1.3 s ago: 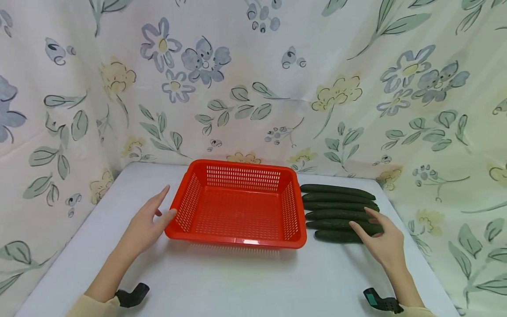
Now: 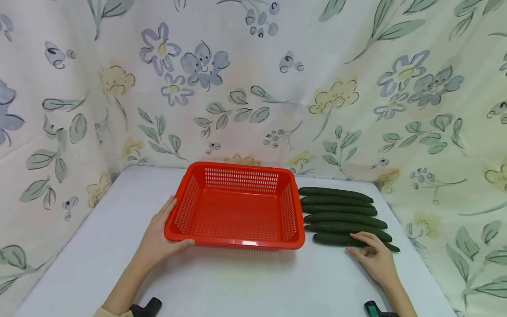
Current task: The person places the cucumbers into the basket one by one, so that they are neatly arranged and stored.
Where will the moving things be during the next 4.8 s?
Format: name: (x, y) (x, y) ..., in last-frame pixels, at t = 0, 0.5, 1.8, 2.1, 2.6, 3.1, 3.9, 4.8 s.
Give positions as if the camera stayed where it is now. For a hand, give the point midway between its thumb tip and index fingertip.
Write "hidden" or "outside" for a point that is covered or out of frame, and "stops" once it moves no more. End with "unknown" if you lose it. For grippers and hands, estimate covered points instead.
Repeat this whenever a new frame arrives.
dark green cucumber: (355, 240) (356, 242) (357, 238) (360, 221) (342, 191) (310, 172) (266, 161) (244, 176)
left hand: (184, 218) (186, 210) stops
right hand: (350, 245) (350, 245) (352, 238) (356, 221) (337, 188) (305, 170) (261, 159) (239, 173)

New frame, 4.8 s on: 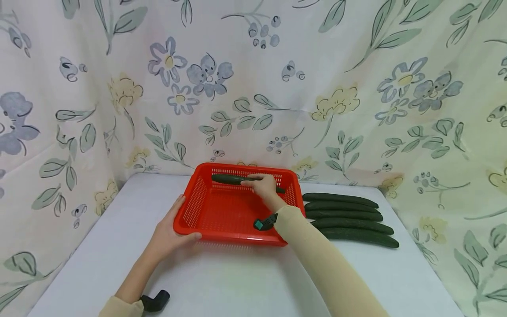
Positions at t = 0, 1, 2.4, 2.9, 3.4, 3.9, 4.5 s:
dark green cucumber: (248, 181) (248, 192) stops
right hand: (243, 179) (241, 190) (281, 162) (319, 186) (351, 212) (354, 225) (352, 230)

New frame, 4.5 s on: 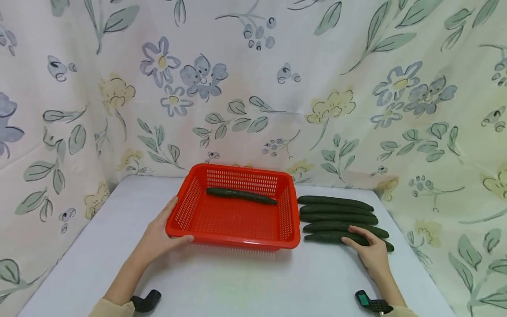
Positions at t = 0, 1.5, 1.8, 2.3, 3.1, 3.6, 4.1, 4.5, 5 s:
dark green cucumber: (349, 238) (349, 238) (347, 234) (344, 209) (305, 173) (273, 164) (243, 166) (242, 172) (241, 179)
right hand: (347, 233) (347, 237) (347, 233) (347, 209) (305, 170) (272, 160) (242, 164) (238, 169) (237, 177)

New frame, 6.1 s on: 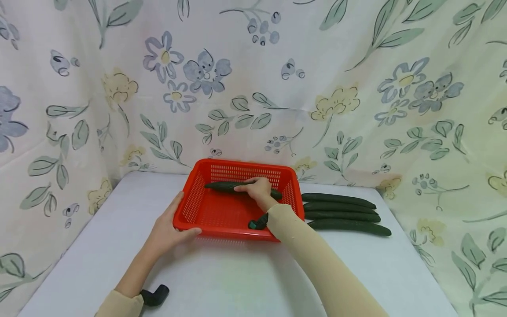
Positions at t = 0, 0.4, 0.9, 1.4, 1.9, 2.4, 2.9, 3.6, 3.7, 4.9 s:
dark green cucumber: (349, 225) (349, 225) (349, 225) (349, 225) (349, 225) (349, 225) (349, 225) (350, 226) (350, 226) (352, 214)
right hand: (238, 186) (239, 191) (241, 186) (251, 169) (286, 176) (330, 198) (344, 219) (348, 225) (348, 225) (352, 214)

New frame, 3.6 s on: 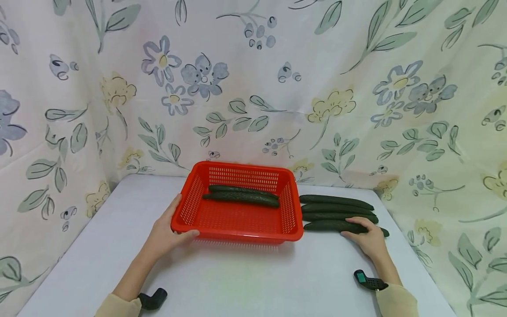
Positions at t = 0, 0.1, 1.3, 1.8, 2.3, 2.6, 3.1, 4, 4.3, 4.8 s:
dark green cucumber: (346, 226) (346, 226) (349, 214) (341, 196) (305, 171) (285, 168) (254, 170) (243, 187) (244, 190) (242, 194)
right hand: (345, 226) (346, 227) (350, 215) (342, 196) (304, 172) (283, 167) (253, 169) (243, 186) (243, 189) (242, 193)

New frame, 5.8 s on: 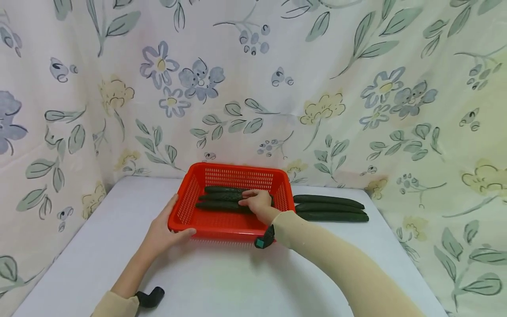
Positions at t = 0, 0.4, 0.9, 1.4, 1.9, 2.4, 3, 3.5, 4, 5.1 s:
dark green cucumber: (332, 217) (332, 217) (332, 217) (332, 217) (331, 215) (333, 218) (333, 218) (333, 219) (333, 219) (339, 201)
right hand: (241, 198) (252, 185) (301, 183) (334, 207) (336, 216) (334, 221) (333, 221) (334, 221) (334, 221) (345, 203)

